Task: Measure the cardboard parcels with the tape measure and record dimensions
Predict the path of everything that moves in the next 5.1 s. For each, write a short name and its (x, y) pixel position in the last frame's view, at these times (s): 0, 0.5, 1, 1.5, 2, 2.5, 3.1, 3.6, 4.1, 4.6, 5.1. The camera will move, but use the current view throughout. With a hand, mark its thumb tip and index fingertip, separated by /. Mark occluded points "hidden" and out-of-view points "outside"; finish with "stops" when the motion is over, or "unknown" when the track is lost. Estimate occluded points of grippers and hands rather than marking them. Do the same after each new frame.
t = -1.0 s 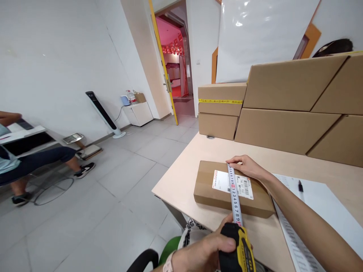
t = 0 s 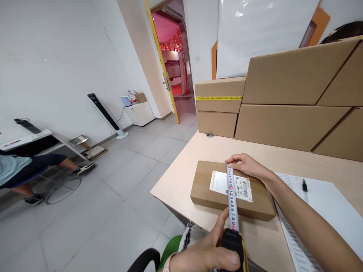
small cardboard parcel with white label: (232, 190) (232, 190) (232, 190) (232, 190) (235, 186) (240, 160) (241, 155) stops
yellow and black tape measure: (233, 252) (233, 252) (230, 253) (170, 230) (180, 201) (186, 186) (217, 204) (219, 202) (221, 202) (225, 204) (225, 204)
left hand: (240, 267)/(239, 207) (240, 268)/(239, 206) (231, 267)/(234, 209) (156, 230)/(170, 191) (170, 196)/(183, 168) (178, 176)/(195, 153) (211, 183)/(232, 173) (214, 179)/(234, 174) (217, 179)/(236, 175) (221, 182)/(239, 175) (222, 181)/(240, 175)
right hand: (228, 165)/(225, 165) (228, 165)/(225, 165) (228, 163)/(224, 163) (285, 202)/(275, 193) (270, 217)/(275, 184) (258, 167)/(268, 152) (270, 151)/(269, 136) (250, 128)/(242, 135) (245, 130)/(238, 140) (246, 134)/(239, 141) (246, 133)/(239, 141)

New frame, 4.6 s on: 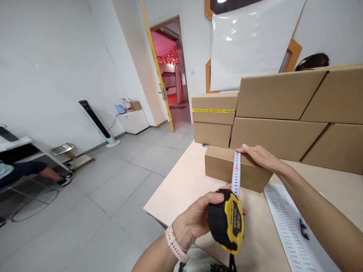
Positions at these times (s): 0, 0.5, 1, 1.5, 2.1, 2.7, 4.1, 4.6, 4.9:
yellow and black tape measure: (226, 221) (226, 220) (227, 221) (227, 221) (215, 231) (221, 226) (201, 195) stops
black and clear pen: (303, 227) (303, 227) (303, 227) (303, 227) (303, 227) (303, 227) (345, 205) (328, 194) (327, 195)
left hand: (222, 197)/(238, 189) (223, 196)/(239, 189) (223, 197)/(237, 188) (223, 198)/(237, 189) (220, 254)/(233, 191) (213, 245)/(233, 197) (310, 254)/(298, 220) stops
right hand: (242, 146)/(235, 153) (242, 145)/(236, 153) (242, 145)/(236, 152) (242, 145)/(235, 152) (257, 148)/(253, 143) (247, 214)/(239, 201) (301, 187)/(302, 196) (291, 193)/(303, 203) (291, 195)/(302, 203)

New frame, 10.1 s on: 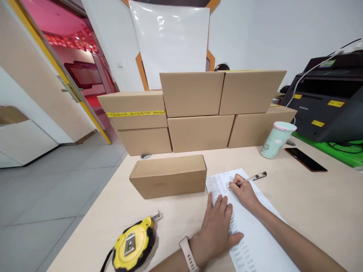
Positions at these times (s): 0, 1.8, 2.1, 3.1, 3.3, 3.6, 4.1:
small cardboard parcel with white label: (170, 176) (170, 176) (170, 176) (170, 176) (173, 183) (175, 217) (175, 221)
yellow and black tape measure: (133, 245) outside outside (38, 214) (28, 219) (37, 241) outside
black and clear pen: (250, 179) (239, 208) stops
right hand: (230, 182)/(236, 187) outside outside (177, 168)/(175, 147) (175, 188)/(171, 167) (193, 235)/(174, 238) (243, 168)/(246, 154)

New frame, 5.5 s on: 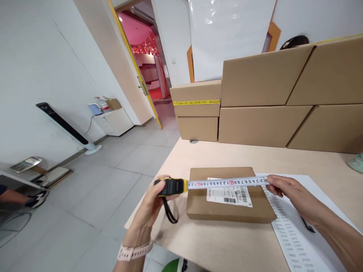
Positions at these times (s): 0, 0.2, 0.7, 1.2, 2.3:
yellow and black tape measure: (171, 187) (163, 188) (159, 186) (174, 187) (174, 186)
left hand: (166, 180)/(170, 178) (159, 180)/(162, 180) (154, 177)/(159, 181) (166, 179)/(172, 178) (166, 175)/(174, 180)
right hand: (265, 176)/(277, 193) (267, 179)/(276, 195) (259, 184)/(256, 176) (258, 184)/(250, 177) (259, 183)/(255, 172)

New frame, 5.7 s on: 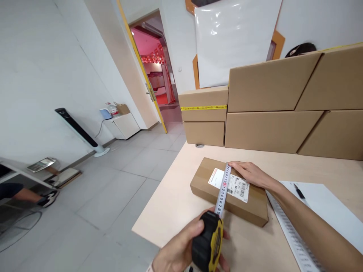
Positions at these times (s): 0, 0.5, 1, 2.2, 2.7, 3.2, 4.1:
small cardboard parcel with white label: (230, 190) (230, 190) (230, 190) (232, 188) (230, 163) stops
yellow and black tape measure: (208, 241) (210, 227) (210, 227) (175, 199) (186, 168) (215, 187) (218, 195)
left hand: (201, 218)/(219, 209) (199, 204)/(220, 204) (201, 205)/(219, 203) (168, 187)/(183, 177) (180, 157)/(194, 156) (204, 168)/(226, 176) (206, 172)/(232, 185)
right hand: (233, 164)/(226, 170) (233, 162)/(226, 167) (233, 162)/(226, 167) (276, 220)/(273, 186) (252, 167)/(255, 154) (248, 168)/(254, 155) (248, 169)/(254, 155)

